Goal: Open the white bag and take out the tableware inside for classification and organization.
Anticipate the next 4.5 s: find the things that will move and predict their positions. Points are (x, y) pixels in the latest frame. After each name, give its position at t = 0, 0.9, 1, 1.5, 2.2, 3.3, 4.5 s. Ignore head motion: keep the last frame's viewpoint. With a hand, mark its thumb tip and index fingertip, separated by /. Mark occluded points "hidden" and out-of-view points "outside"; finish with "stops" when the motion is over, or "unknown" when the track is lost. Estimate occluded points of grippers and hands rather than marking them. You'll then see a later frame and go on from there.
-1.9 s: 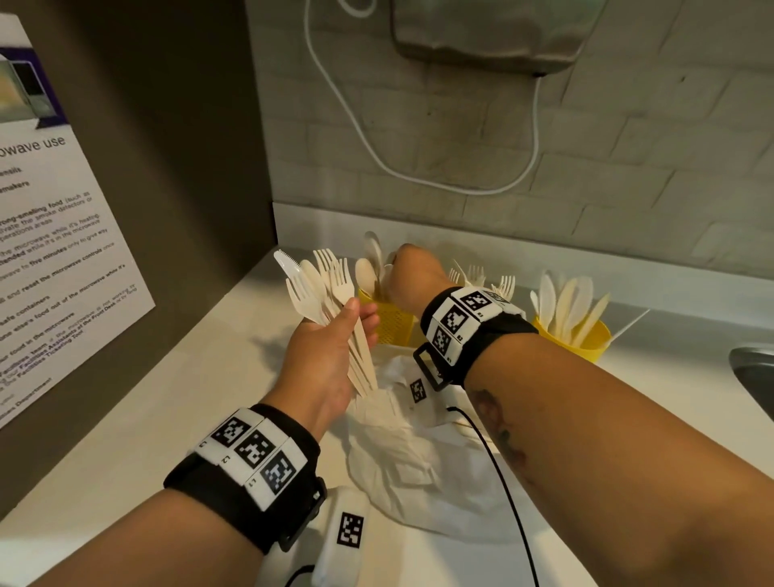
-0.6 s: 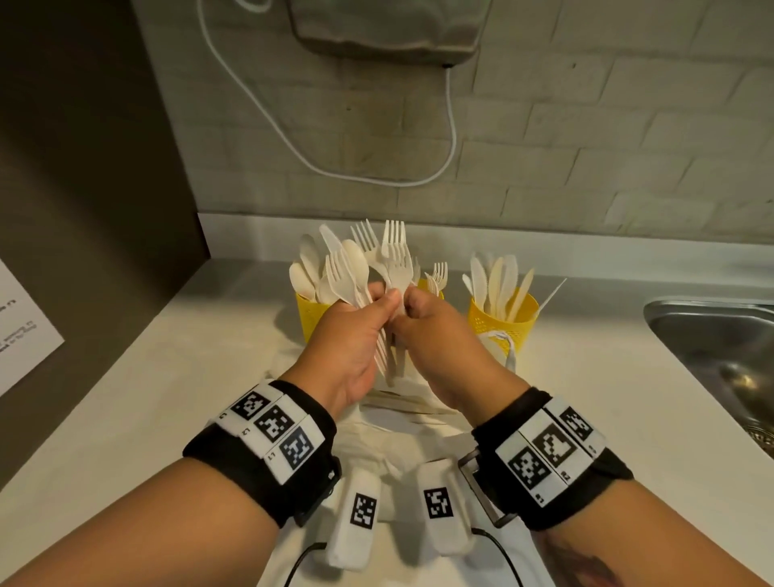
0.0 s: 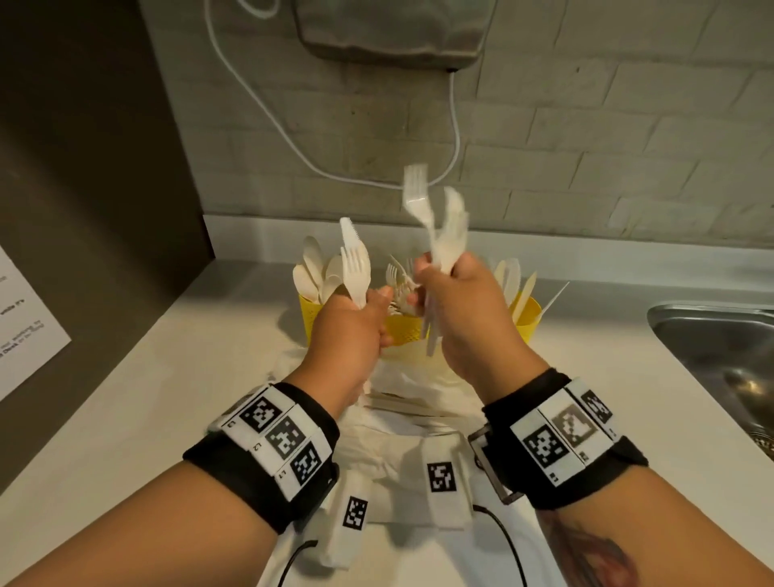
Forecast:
bunch of white plastic forks: (438, 248) (464, 238) (465, 238) (441, 255) (432, 256) (440, 253) (417, 287)
white plastic knife: (358, 278) (375, 294) (384, 294) (365, 300) (357, 300) (371, 303) (364, 294)
left hand: (382, 285)/(382, 292) (395, 290)/(399, 299) (399, 290)/(407, 296) (389, 284)/(394, 296) (383, 286)/(389, 290) (391, 288)/(398, 302) (384, 309)/(394, 296)
right hand: (418, 260)/(419, 261) (449, 233)/(443, 225) (443, 227)/(438, 221) (407, 263)/(388, 284) (437, 244)/(401, 256) (404, 277)/(396, 268) (409, 253)/(435, 229)

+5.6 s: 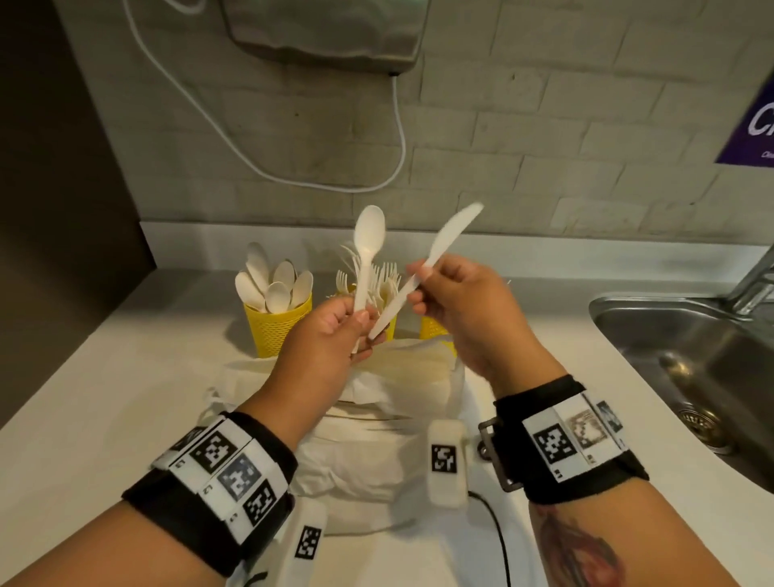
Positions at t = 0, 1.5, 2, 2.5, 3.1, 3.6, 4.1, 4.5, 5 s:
white cloth bag: (360, 436) (360, 436) (360, 436) (330, 444) (342, 449) (344, 449) (347, 455) (351, 462) (348, 462)
white plastic spoon: (364, 272) (278, 229) (266, 281) stops
bunch of mixed plastic cutlery: hidden hidden hidden (319, 454) (319, 454) (301, 475) (321, 420) (327, 426) (344, 419)
right hand: (419, 270)/(407, 277) (260, 233)/(270, 246) (285, 254)/(294, 261) (366, 482)/(364, 431) (374, 516)/(361, 424) (355, 492)/(354, 449) (376, 452)/(359, 421) (374, 466)/(349, 431) (385, 453)/(346, 425)

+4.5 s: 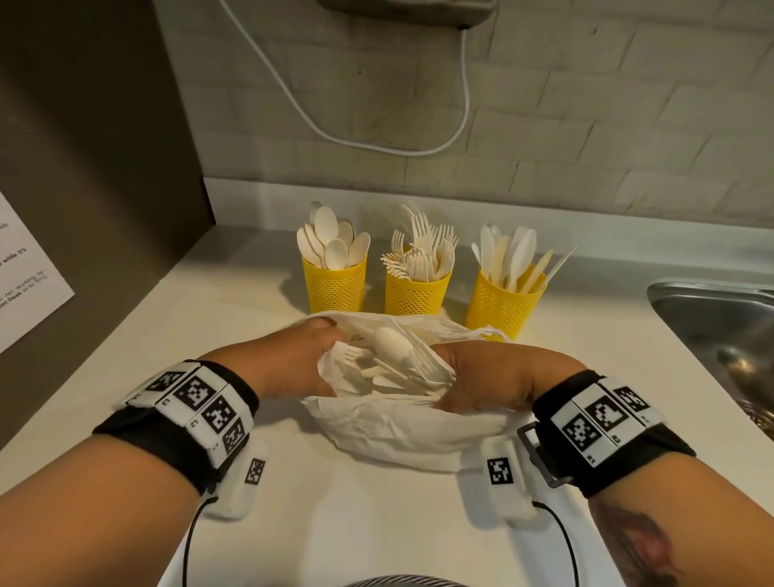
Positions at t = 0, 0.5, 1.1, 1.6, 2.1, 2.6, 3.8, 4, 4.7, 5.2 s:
bunch of mixed plastic cutlery: (402, 361) (422, 352) (434, 287) (543, 147) (436, 192) (406, 205) (376, 268) (372, 268) (326, 272) (321, 275)
few white plastic forks: hidden hidden hidden hidden hidden hidden (425, 263) (424, 262) (508, 182) (449, 199)
left hand: (353, 405)/(364, 346) (356, 372)/(343, 346) (387, 430)/(401, 351) (404, 324)/(414, 293) (362, 221)/(426, 240) (347, 214)/(404, 242) (407, 281)/(410, 254) (403, 277)/(404, 254) (347, 265)/(346, 257) (345, 269)/(340, 257)
right hand: (426, 416)/(401, 382) (437, 405)/(402, 374) (413, 342)/(396, 316) (487, 169)/(494, 151) (376, 242)/(388, 222) (365, 256)/(365, 235) (411, 257)/(405, 265) (413, 254)/(400, 257) (485, 198)/(478, 179) (440, 206)/(438, 206)

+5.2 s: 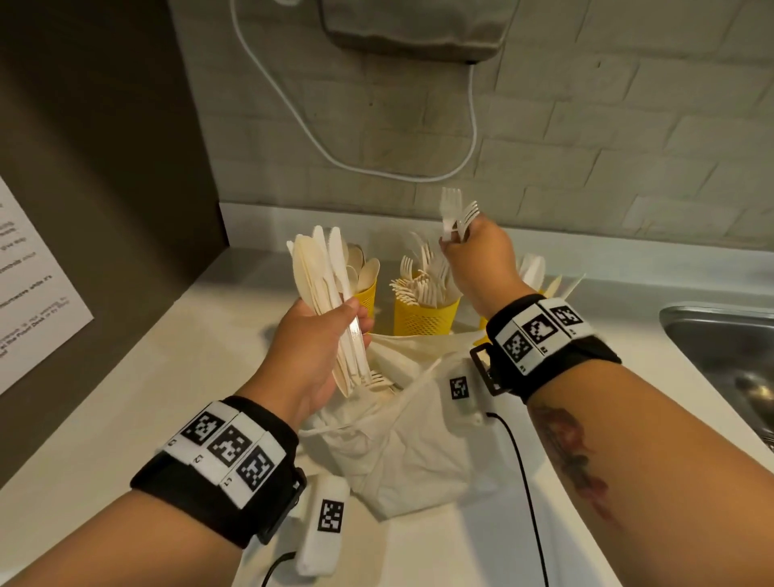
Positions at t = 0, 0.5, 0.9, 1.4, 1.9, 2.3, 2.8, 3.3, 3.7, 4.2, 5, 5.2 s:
bunch of mixed plastic cutlery: (333, 309) (356, 309) (379, 303) (390, 315) (395, 322) (406, 320) (408, 320) (390, 317) (388, 315) (399, 319) (376, 319) (357, 310)
few white plastic forks: (457, 228) (436, 254) (430, 267) hidden hidden hidden hidden hidden hidden hidden hidden hidden
few white plastic knives: hidden hidden hidden (438, 305) (448, 293) (478, 285) (479, 285) (626, 230) (523, 274) (524, 276) (527, 282) (527, 282)
cream plastic fork: hidden hidden hidden hidden hidden hidden hidden hidden hidden hidden (432, 298) (468, 274)
left hand: (355, 297)/(350, 286) (382, 303)/(379, 288) (410, 313)/(408, 288) (414, 313)/(429, 294) (421, 323)/(432, 312) (436, 323)/(445, 310) (442, 319)/(442, 317) (416, 310)/(420, 315) (417, 309)/(421, 314) (429, 315)/(437, 309) (402, 314)/(411, 300) (382, 308)/(385, 301)
right hand: (448, 234)/(447, 234) (423, 241)/(445, 244) (432, 237)/(459, 214) (422, 289)/(407, 291) (433, 298)/(419, 292) (434, 270)/(445, 268) (432, 288)/(441, 294) (596, 225)/(589, 231) (511, 267)/(526, 261) (461, 268)/(479, 247) (417, 293)/(407, 307) (446, 270)/(441, 289)

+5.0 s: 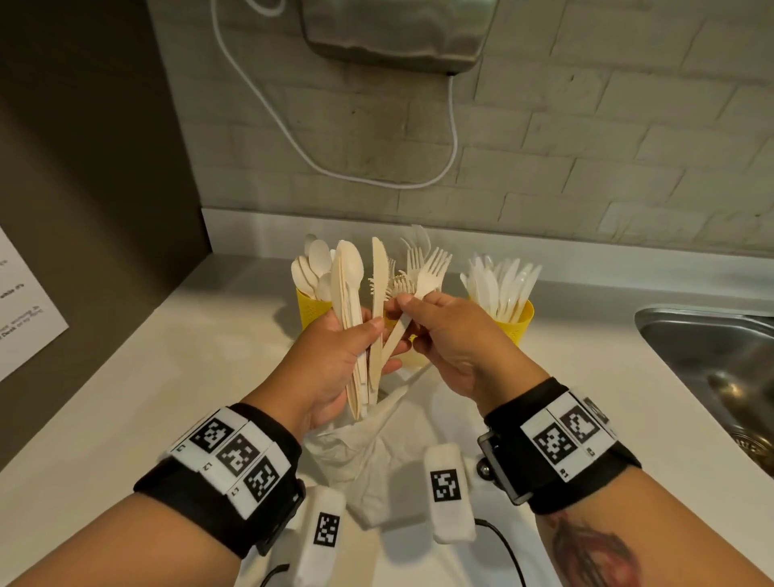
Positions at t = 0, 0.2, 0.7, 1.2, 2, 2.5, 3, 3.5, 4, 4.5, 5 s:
bunch of mixed plastic cutlery: (358, 324) (340, 315) (335, 311) (344, 315) (360, 285) (365, 312) (379, 276) (398, 283) (396, 285) (395, 292) (381, 290)
cream plastic fork: (414, 303) (448, 279) (430, 277) hidden hidden hidden hidden hidden hidden hidden hidden
bunch of cream and white knives: hidden hidden hidden (377, 293) (389, 279) (425, 303) (424, 295) (428, 285) (426, 286) (425, 293) (443, 267)
left hand: (383, 319)/(393, 305) (364, 313)/(367, 306) (360, 309)/(360, 301) (380, 322)/(378, 305) (373, 342)/(362, 308) (373, 305)/(395, 308) (380, 313)/(399, 298) (405, 323)/(416, 284) (394, 322)/(405, 313) (396, 312)/(405, 306) (392, 318)/(398, 316)
right hand: (398, 298)/(389, 312) (427, 275)/(421, 294) (420, 295)/(424, 303) (384, 292)/(387, 312) (351, 304)/(364, 314) (416, 285)/(404, 290) (366, 296)/(391, 302) (393, 287)/(385, 288) (391, 290)/(386, 291) (396, 290)/(391, 292) (433, 263)/(421, 279)

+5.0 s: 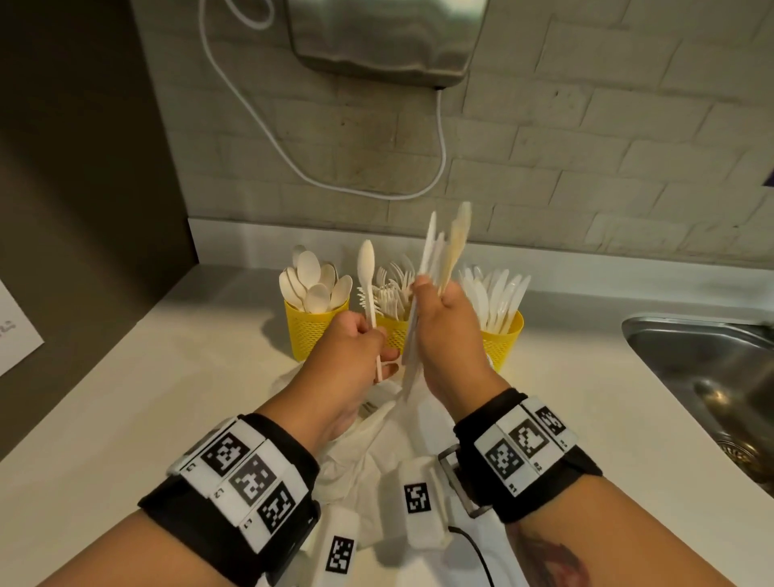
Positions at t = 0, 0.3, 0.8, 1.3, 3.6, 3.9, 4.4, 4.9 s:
white cloth bag: (375, 448) (375, 448) (375, 448) (375, 448) hidden hidden (381, 456) (381, 473)
bunch of mixed plastic cutlery: (370, 303) (350, 323) (349, 313) (351, 313) hidden hidden hidden hidden
bunch of cream and white knives: (433, 278) (467, 247) (555, 240) (484, 290) (497, 302) stops
left hand: (381, 331)/(387, 329) (362, 318)/(382, 324) (360, 306)/(365, 319) (362, 309)/(367, 309) unknown
right hand: (422, 275)/(410, 291) (442, 246)/(451, 223) (509, 251)/(509, 252) (481, 303)/(496, 284) unknown

